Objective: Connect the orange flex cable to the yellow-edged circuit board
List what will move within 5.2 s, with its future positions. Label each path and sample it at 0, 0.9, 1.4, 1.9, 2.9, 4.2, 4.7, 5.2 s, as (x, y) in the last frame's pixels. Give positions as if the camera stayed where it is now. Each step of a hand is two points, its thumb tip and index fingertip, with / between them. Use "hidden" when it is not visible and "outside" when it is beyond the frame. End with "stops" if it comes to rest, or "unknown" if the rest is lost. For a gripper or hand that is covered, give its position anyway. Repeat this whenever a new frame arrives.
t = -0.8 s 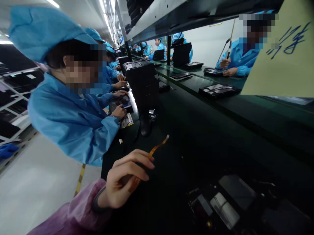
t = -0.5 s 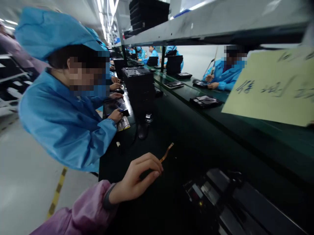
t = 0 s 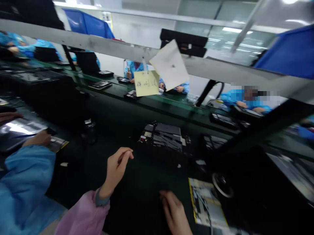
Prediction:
orange flex cable: (142, 157) (195, 218) hidden hidden hidden hidden hidden hidden
black tablet screen assembly: (164, 137) (164, 137) (164, 137) (164, 136) (153, 196) (172, 225) (164, 226) (160, 217)
left hand: (128, 154)/(131, 154) outside unknown
right hand: (163, 201)/(158, 195) outside (237, 230)/(239, 220) (186, 160)/(194, 149) (174, 214)/(179, 197) (216, 226)/(207, 228) (205, 217)/(199, 221) (189, 207)/(190, 198)

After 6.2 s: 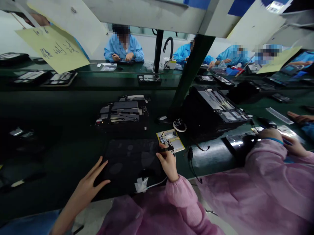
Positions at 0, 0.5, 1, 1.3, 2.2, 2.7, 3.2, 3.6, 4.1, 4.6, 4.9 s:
left hand: (107, 177)/(107, 160) (112, 179)/(111, 164) (113, 180)/(111, 165) (111, 181)/(110, 166) (127, 181)/(127, 164) (163, 149)/(165, 146) (163, 146)/(164, 146) (160, 146)/(159, 147) stops
right hand: (158, 153)/(159, 144) (160, 154)/(160, 147) (163, 153)/(163, 151) (161, 152)/(162, 147) (163, 145)/(161, 145) (177, 163)/(175, 162) (182, 140)/(177, 137) (168, 144)/(164, 143) stops

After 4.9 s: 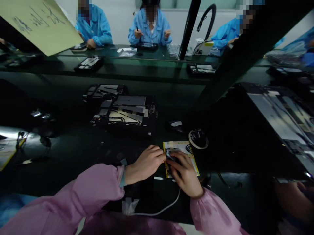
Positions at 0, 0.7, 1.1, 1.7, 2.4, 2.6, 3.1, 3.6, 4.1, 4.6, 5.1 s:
orange flex cable: hidden hidden hidden (200, 177) (149, 195) (133, 197) (166, 169) (151, 169) (137, 168) (141, 162) (141, 163)
left hand: (163, 160)/(163, 163) (174, 185)/(174, 180) (172, 191)/(172, 190) (162, 196)/(167, 185) (147, 184)/(151, 184) (131, 177)/(134, 179) (160, 171)/(161, 171) (161, 169)/(163, 171) (161, 167)/(164, 168) stops
right hand: (173, 166)/(166, 162) (194, 176)/(183, 167) (220, 189)/(207, 175) (205, 189)/(200, 187) (149, 201)/(146, 207) (137, 209)/(131, 201) (173, 170)/(170, 168) (168, 167)/(168, 167) (177, 166)/(172, 166) (174, 170)/(167, 166) (174, 170)/(167, 165)

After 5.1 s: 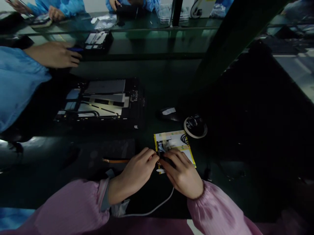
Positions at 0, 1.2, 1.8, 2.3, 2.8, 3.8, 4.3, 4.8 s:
orange flex cable: (128, 161) (123, 164) (129, 163) (129, 164) (129, 187) (149, 172) (151, 166) (149, 167)
left hand: (153, 162)/(157, 162) (149, 163)/(155, 161) (144, 163)/(149, 161) (117, 166)/(121, 157) (122, 196)/(139, 183) (144, 178)/(148, 171) (141, 170)/(147, 164) (139, 168)/(147, 167)
right hand: (166, 166)/(159, 161) (163, 168)/(158, 160) (165, 169)/(158, 160) (165, 168)/(157, 161) (169, 176)/(163, 171) (153, 172)/(154, 165) (153, 164)/(152, 164) (155, 165)/(152, 168)

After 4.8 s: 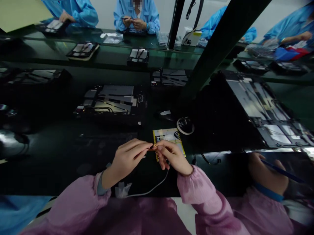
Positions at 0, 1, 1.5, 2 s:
left hand: (146, 147)/(152, 147) (145, 152)/(146, 151) (143, 159)/(144, 161) (147, 157)/(146, 157)
right hand: (158, 145)/(154, 150) (163, 163)/(163, 150) (151, 155)/(153, 153) (150, 153)/(152, 153)

